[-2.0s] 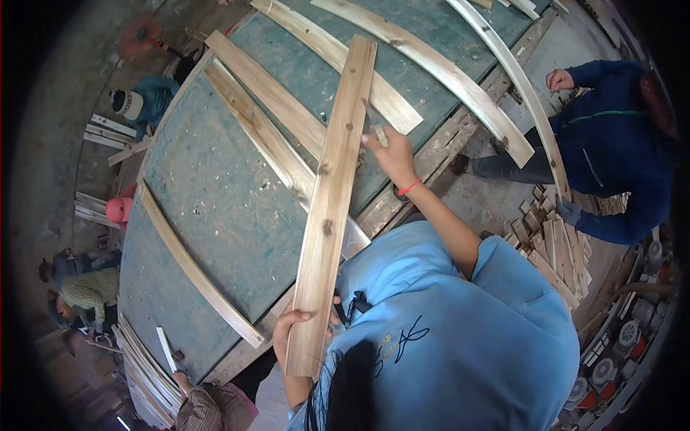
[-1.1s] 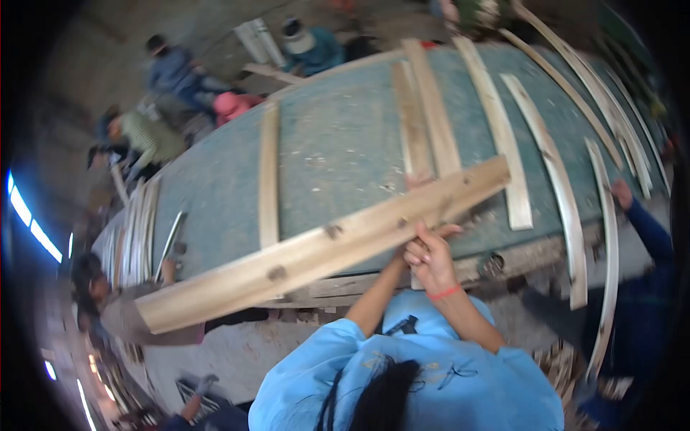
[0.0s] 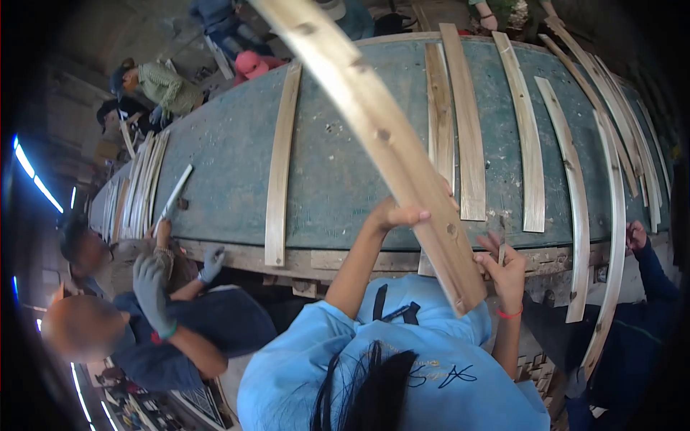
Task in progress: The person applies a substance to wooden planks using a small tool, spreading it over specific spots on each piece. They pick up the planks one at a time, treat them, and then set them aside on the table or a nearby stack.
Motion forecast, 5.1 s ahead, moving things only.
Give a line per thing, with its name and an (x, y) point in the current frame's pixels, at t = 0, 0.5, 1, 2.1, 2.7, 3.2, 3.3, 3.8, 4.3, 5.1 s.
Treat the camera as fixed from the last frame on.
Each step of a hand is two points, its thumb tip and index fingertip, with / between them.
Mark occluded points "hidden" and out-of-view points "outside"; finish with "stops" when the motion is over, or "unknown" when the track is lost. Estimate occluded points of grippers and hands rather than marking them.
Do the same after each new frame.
long knotty wooden plank: (377, 124) (448, 172) (427, 184) (462, 160) (447, 162) (431, 152) (439, 150) (429, 152) (414, 146) (411, 157)
small putty knife: (501, 248) (481, 244) (461, 241) (522, 273) (500, 301) (479, 300) (487, 296) hidden hidden (470, 281)
left hand: (427, 216)/(449, 189) (435, 165)/(465, 178) (386, 205)/(439, 205) (448, 195)/(492, 211) (443, 218)/(484, 232) (284, 155)/(287, 142) (205, 174)/(197, 166) (362, 297)/(373, 277) (357, 280)/(362, 261) (389, 248)/(405, 246)
right hand: (481, 256)/(490, 236) (478, 253)/(471, 230) (437, 252)/(435, 233) (511, 296)/(519, 273) (495, 296)/(488, 286) (470, 291)/(470, 289) (473, 291)/(475, 291) (463, 288)/(470, 280) (449, 287)/(456, 281) (447, 281)/(456, 280)

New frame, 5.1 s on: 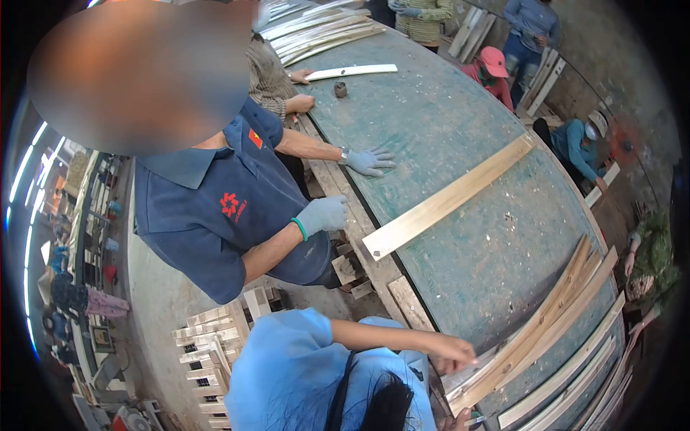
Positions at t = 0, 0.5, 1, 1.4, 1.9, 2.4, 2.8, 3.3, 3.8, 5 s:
long knotty wooden plank: (539, 329) (536, 386) (519, 418) (522, 422) (524, 421) (530, 418) (525, 421) (520, 425) (520, 426) (528, 394)
small putty knife: (472, 421) outside outside outside outside outside outside outside outside (485, 419)
left hand: (475, 363)/(471, 363) (518, 402)/(520, 416) outside outside outside outside outside outside outside (524, 381)/(508, 403)
right hand: (466, 410)/(463, 410) outside outside outside outside outside outside outside outside (480, 425)/(488, 424)

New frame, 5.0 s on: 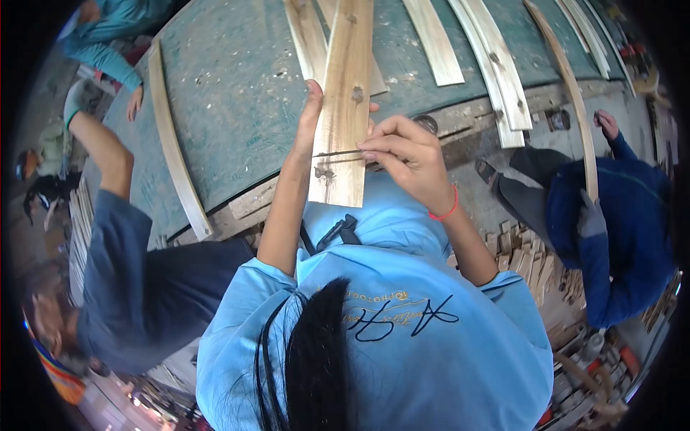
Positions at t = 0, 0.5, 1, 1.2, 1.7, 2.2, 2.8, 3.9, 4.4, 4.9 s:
long knotty wooden plank: (348, 65) (335, 66) (317, 63) (315, 63) (314, 63) (316, 63) (328, 66) stops
small putty knife: (354, 151) (321, 152) (312, 148) (305, 148) (316, 153) (317, 140) (314, 183) (310, 171) (316, 160) (316, 152)
left hand: (304, 82)/(369, 94) (291, 80)/(342, 79) (276, 80)/(327, 76) (276, 80)/(328, 75) (277, 78)/(330, 78) (275, 81)/(331, 82) (290, 79)/(342, 91) (295, 82)/(338, 96) (299, 81)/(337, 98) (294, 87)/(337, 89)
right hand: (371, 155)/(364, 146) (350, 150)/(327, 145) (338, 144)/(321, 138) (334, 147)/(313, 138) (351, 159)/(331, 148) (346, 144)/(330, 135) (345, 189)/(330, 178) (337, 168)/(323, 161) (340, 162)/(327, 159) (346, 158)/(331, 151)

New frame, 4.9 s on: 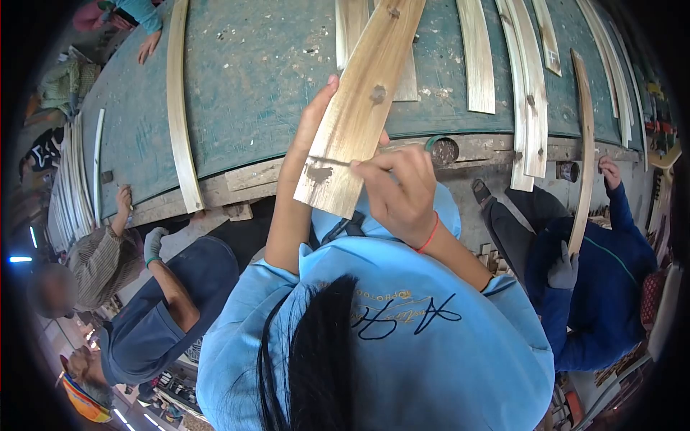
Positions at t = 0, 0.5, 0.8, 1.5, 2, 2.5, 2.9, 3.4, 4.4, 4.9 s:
long knotty wooden plank: (375, 71) (375, 71) (375, 71) (374, 70) (378, 54) (383, 46) (377, 35) (350, 57) stops
small putty knife: (343, 163) (336, 181) (336, 159) (346, 163) (423, 106) (425, 84) (431, 83) (421, 84) (386, 46) (379, 54)
left hand: (332, 80)/(375, 92) (330, 75)/(371, 96) (330, 77)/(368, 93) (330, 78)/(372, 98) (322, 94)/(377, 115) (319, 105)/(358, 122) (301, 102)/(352, 113) (271, 133)/(314, 153) (272, 141)/(322, 157) (270, 140)/(321, 156)
right hand: (371, 176)/(360, 167) (363, 180)/(354, 177) (362, 170)/(353, 166) (366, 171)/(361, 166) (431, 121)/(429, 113) (431, 96)/(430, 88) (433, 92)/(432, 86) (425, 94)/(422, 90) (395, 58)/(393, 48) (393, 70)/(387, 60)

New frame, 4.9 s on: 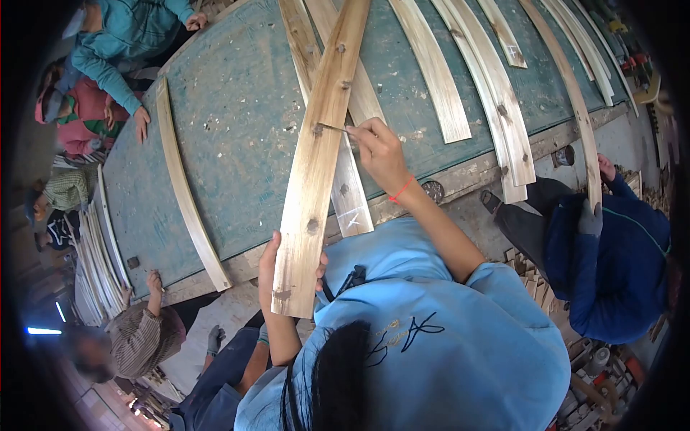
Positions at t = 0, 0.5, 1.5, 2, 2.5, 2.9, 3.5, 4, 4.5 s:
long knotty wooden plank: (318, 145) (310, 173) (316, 178) (311, 177) (320, 177) (316, 176) (318, 178) (321, 178) (324, 178)
small putty knife: (342, 129) (345, 154) (341, 225) (360, 224) (354, 226) (349, 220) (352, 211) (345, 246) (346, 226)
left hand: (271, 232)/(317, 235) (271, 231)/(315, 232) (276, 233)/(333, 237) stops
right hand: (359, 140)/(350, 134) (361, 163)/(355, 156) (368, 229)/(347, 223) (392, 231)/(371, 224) (383, 230)/(366, 226) (369, 232)/(358, 222) (376, 222)/(361, 214) (371, 250)/(355, 243) (374, 236)/(356, 229)

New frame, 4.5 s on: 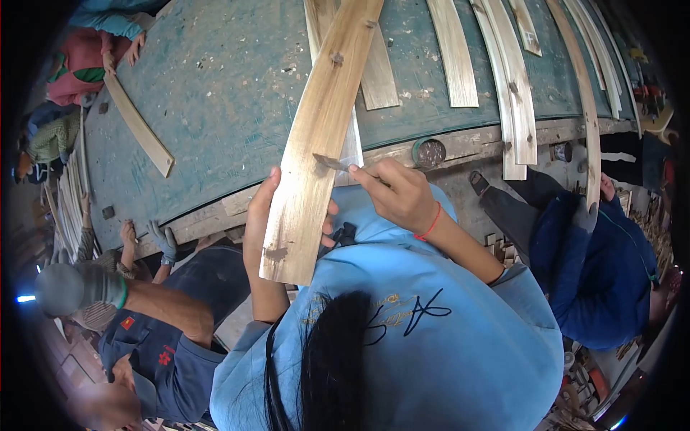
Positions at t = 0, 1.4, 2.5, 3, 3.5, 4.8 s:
long knotty wooden plank: (326, 110) (347, 51) (316, 100) (325, 53) hidden (438, 95)
small putty knife: (343, 166) (341, 94) (348, 98) hidden hidden hidden
left hand: (269, 169)/(322, 173) (303, 199)/(268, 176) (295, 200)/(259, 182) (280, 196)/(239, 180) unknown
right hand: (373, 182)/(355, 170) (357, 107)/(350, 97) (352, 113)/(357, 108) (273, 123)/(275, 116) unknown

